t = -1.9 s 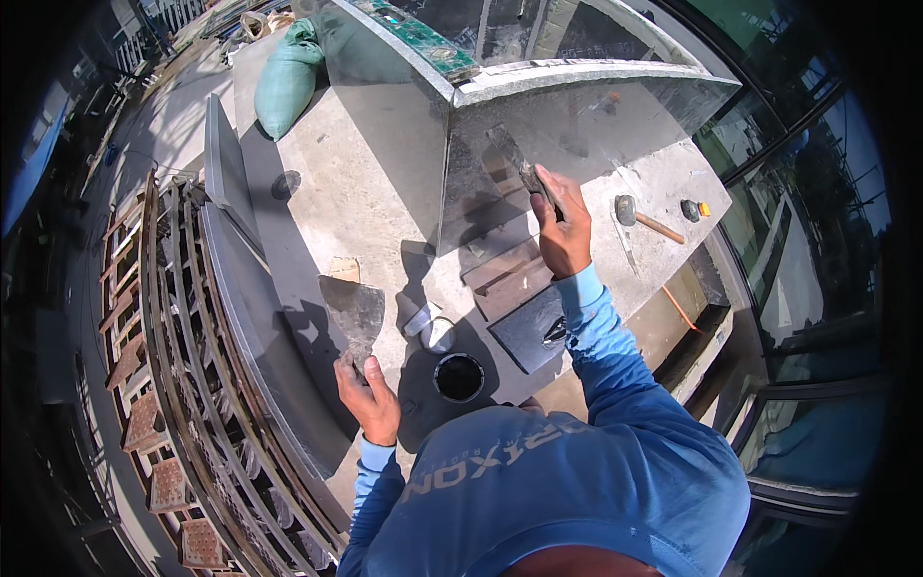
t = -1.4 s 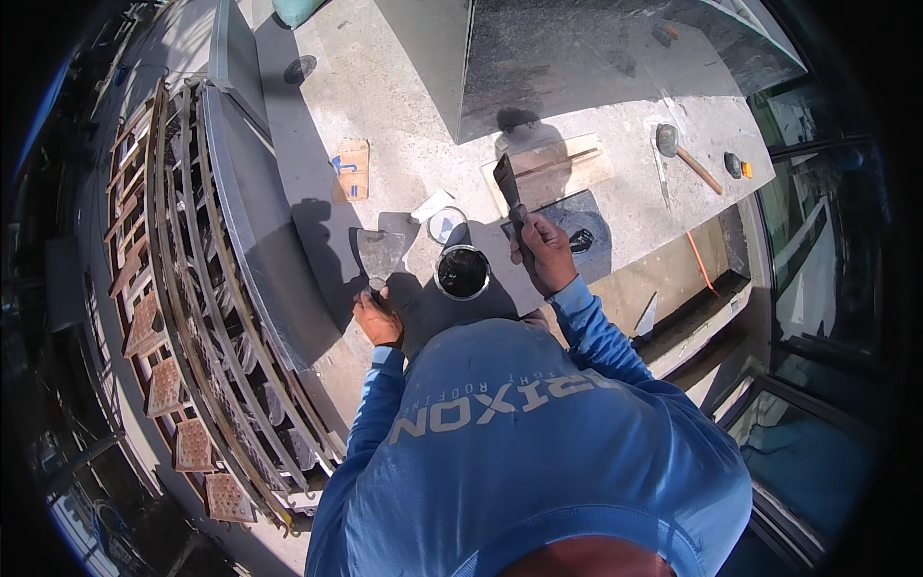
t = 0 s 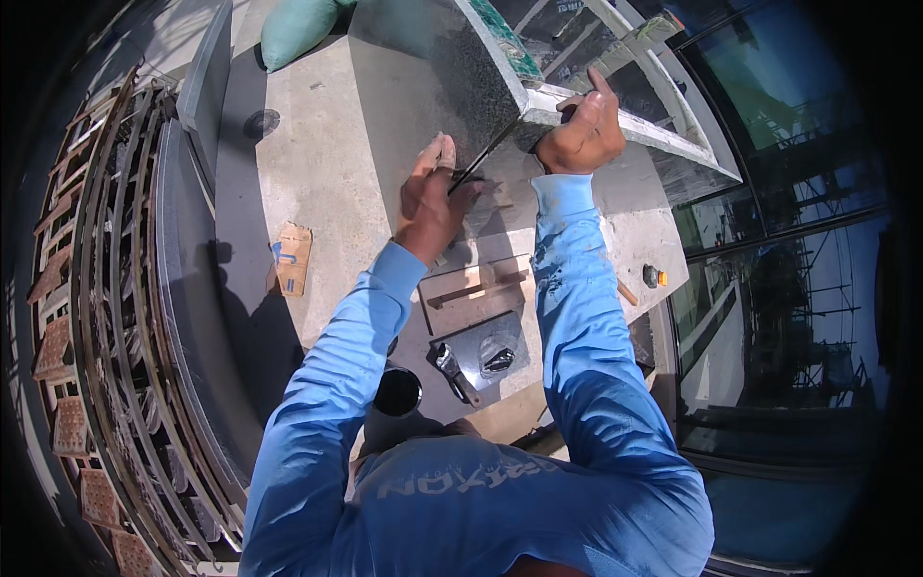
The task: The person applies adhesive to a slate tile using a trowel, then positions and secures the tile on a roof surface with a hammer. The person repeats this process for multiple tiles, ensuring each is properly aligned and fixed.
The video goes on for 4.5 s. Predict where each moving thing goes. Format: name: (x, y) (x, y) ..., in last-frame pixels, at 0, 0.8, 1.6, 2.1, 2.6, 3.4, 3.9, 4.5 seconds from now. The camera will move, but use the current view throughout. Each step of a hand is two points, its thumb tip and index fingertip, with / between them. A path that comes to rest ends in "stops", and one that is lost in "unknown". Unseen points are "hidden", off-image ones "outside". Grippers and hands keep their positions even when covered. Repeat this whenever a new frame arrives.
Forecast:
rubber mallet with wooden handle: (626, 291) (626, 291) (626, 291) (591, 269) (595, 258) (609, 227) (538, 295) (521, 255)
left hand: (474, 187)/(445, 139) (623, 112)/(610, 80) (628, 96)/(610, 64) (596, 88)/(575, 62) (612, 95)/(594, 81) (602, 94)/(587, 71) (586, 105)/(585, 81) (589, 118)/(600, 96)
right hand: (584, 89)/(583, 68) (600, 75)/(600, 68) (551, 263)/(553, 247) (584, 278)/(589, 262) (586, 254)/(596, 242) (573, 226)/(588, 214) (512, 295)/(513, 277) (492, 260)/(493, 237)

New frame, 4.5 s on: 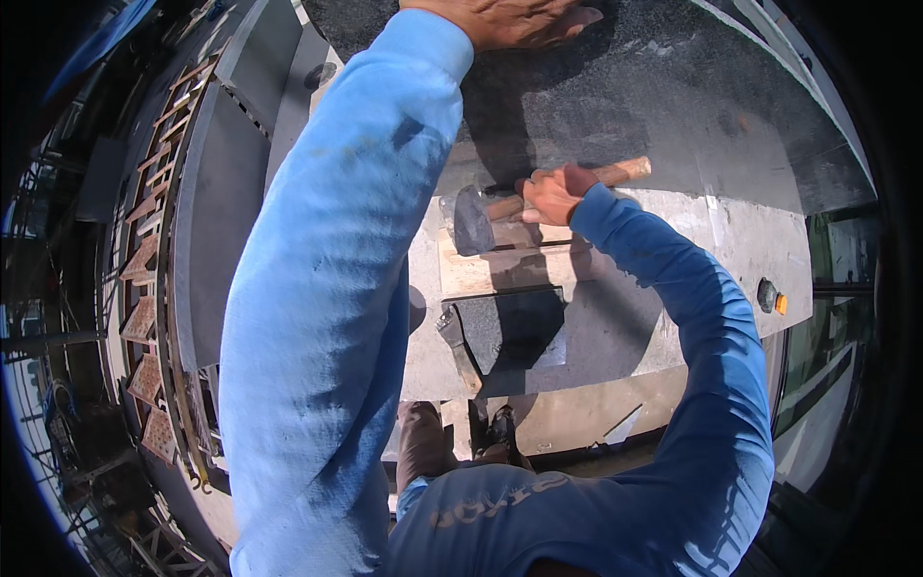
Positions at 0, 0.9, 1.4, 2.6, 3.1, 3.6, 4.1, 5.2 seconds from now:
rubber mallet with wooden handle: (522, 202) (543, 215) (575, 194) (527, 181) (724, 294) (735, 219) (738, 219) (765, 268)
left hand: outside (541, 0)/outside outside (527, 2)/outside (648, 71)/(683, 33) (659, 119)/(698, 86) (628, 115)/(668, 73) (790, 136)/(820, 126)
right hand: (519, 216)/(528, 188) (512, 216)/(531, 188) (521, 208)/(537, 189) (521, 196)/(548, 170) (704, 278)/(689, 274) (697, 192)/(683, 183) (700, 226)/(687, 209) (728, 263)/(716, 250)

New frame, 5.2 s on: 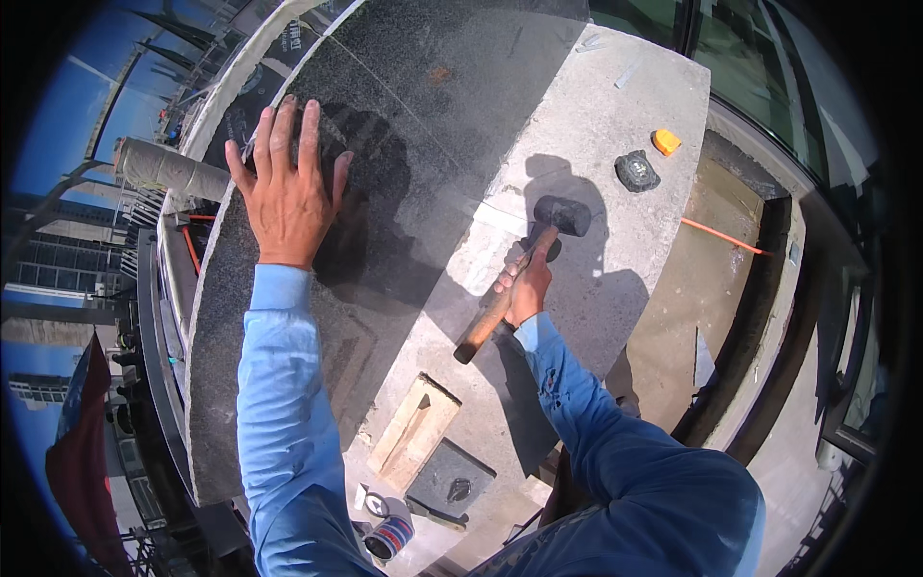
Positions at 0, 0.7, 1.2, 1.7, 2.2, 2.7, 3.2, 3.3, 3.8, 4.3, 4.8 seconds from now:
rubber mallet with wooden handle: (534, 257) (527, 267) (510, 265) (488, 269) (450, 256) (464, 239) (474, 252) (503, 265) (511, 271) (429, 286) (418, 330)
left hand: (347, 158)/(314, 105) (343, 93)/(308, 54) (344, 79)/(312, 39) (341, 77)/(310, 32) (354, 79)/(321, 35) (358, 81)/outside (347, 89)/(307, 11) (343, 91)/(303, 11) (351, 85)/(309, 11) (353, 87)/(316, 12) (243, 401)/(163, 393)
right hand: (544, 248)/(519, 261) (527, 263)/(507, 275) (498, 260)/(481, 269) (486, 258)/(464, 260) (461, 249)/(443, 262) (472, 228)/(448, 245) (482, 240)/(466, 262) (509, 258)/(486, 274) (508, 256)/(479, 262) (466, 276)/(439, 287) (432, 313)/(405, 332)

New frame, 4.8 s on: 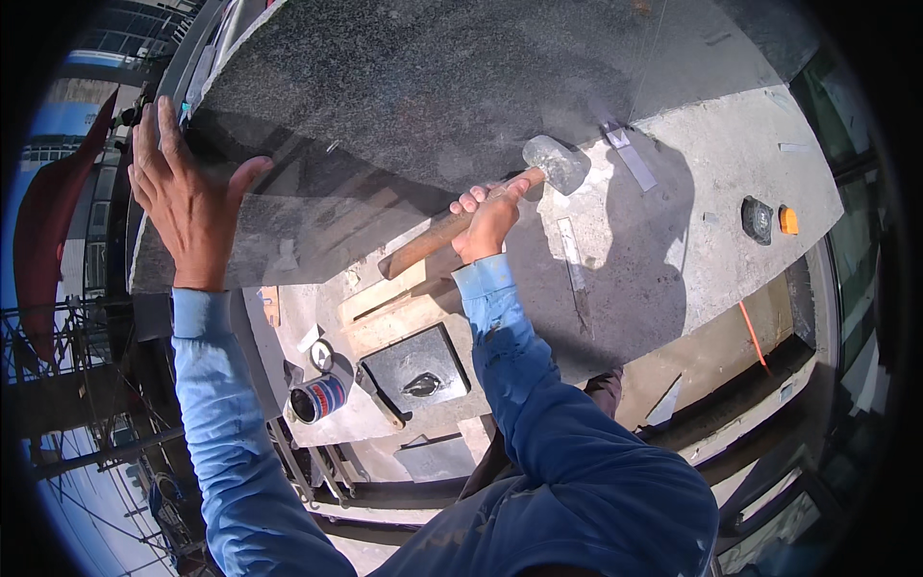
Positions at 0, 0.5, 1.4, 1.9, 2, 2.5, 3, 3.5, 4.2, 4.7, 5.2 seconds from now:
rubber mallet with wooden handle: (505, 195) (496, 243) (467, 269) (428, 268) (322, 263) (405, 315) (385, 284) (364, 230) (580, 286) (572, 287) (459, 287)
left hand: (269, 155)/(169, 91) (270, 158)/(187, 118) (276, 146)/(200, 105) (250, 114)/(201, 90) (257, 113)/(214, 80) (253, 291)/(232, 292) (303, 262)/(297, 249) (292, 260)/(310, 253) (299, 268)/(309, 261) (263, 307)/(259, 298) (264, 260)/(270, 263)
right hand: (530, 189)/(490, 189) (531, 231)/(492, 231) (509, 274)/(467, 257) (437, 267)/(401, 264) (408, 256)/(377, 258) (404, 335)/(427, 325) (387, 296)/(386, 260) (364, 250)/(373, 212) (571, 303)/(601, 314) (563, 296)/(582, 302) (468, 308)/(481, 273)

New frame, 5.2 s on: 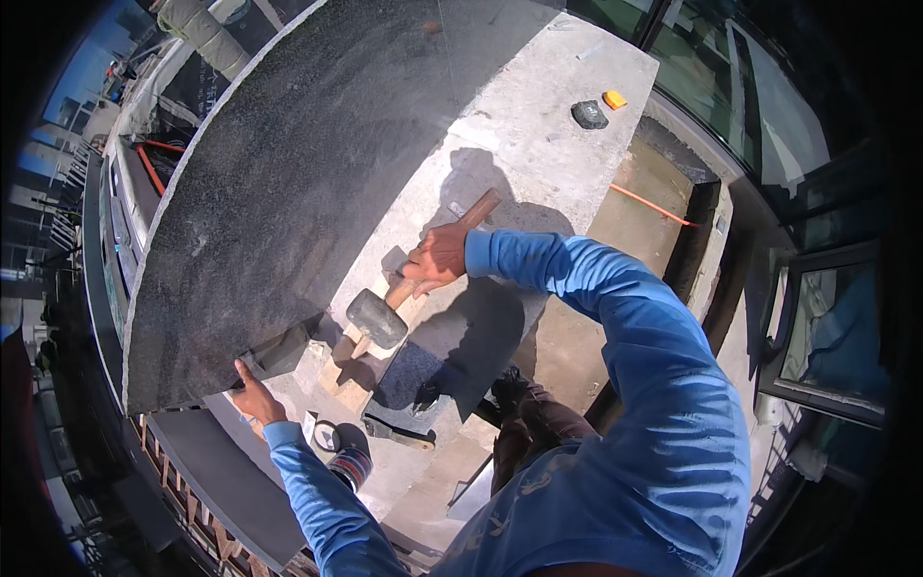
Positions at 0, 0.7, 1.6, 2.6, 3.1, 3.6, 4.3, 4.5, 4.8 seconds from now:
rubber mallet with wooden handle: (404, 287) (445, 170) (491, 228) (524, 157) (517, 144) (449, 133) (459, 158) (450, 131) (472, 188)
left hand: (235, 363)/(240, 369) (243, 369)/(246, 371) (264, 341)/(250, 344) outside outside outside outside outside (458, 11)/outside
right hand: (420, 297)/(414, 269) (442, 189)/(453, 167) (484, 219)/(481, 233) (536, 169)/(541, 171) (521, 132)/(511, 148) (464, 123)/(436, 135) (464, 144)/(433, 154) (465, 122)/(439, 134) (473, 188)/(475, 203)

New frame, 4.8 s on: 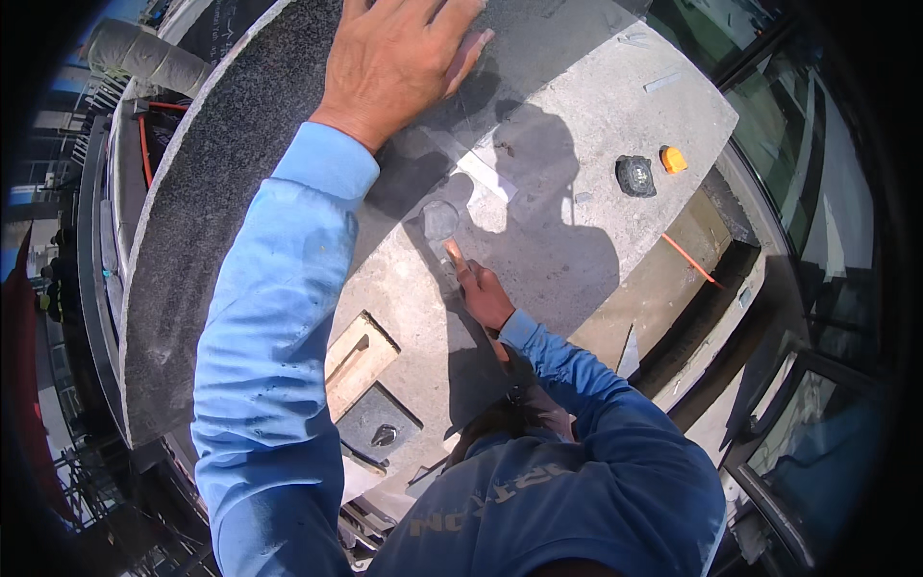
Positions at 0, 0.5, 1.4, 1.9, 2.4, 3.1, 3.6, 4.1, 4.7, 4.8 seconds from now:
rubber mallet with wooden handle: (460, 263) (468, 200) (511, 262) (485, 221) (465, 205) (389, 298) (451, 281) (412, 331) (432, 360) (432, 360)
left hand: (455, 50)/(450, 10) (394, 194)/(399, 178) (397, 183)/(397, 170) (409, 192)/(408, 171) (420, 192)/(403, 164) (421, 498)/(399, 480) (333, 533)/(318, 533) (353, 543)/(333, 549) (341, 535)/(335, 536) (325, 518)/(318, 519)
right hand: (459, 267)/(461, 278) (490, 231)/(492, 208) (507, 243)/(499, 220) (493, 217)/(498, 192) (442, 235)/(445, 207) (416, 285)/(443, 258) (461, 262)/(484, 249) (398, 308)/(396, 289) (372, 459)/(371, 439) (380, 466)/(377, 445)

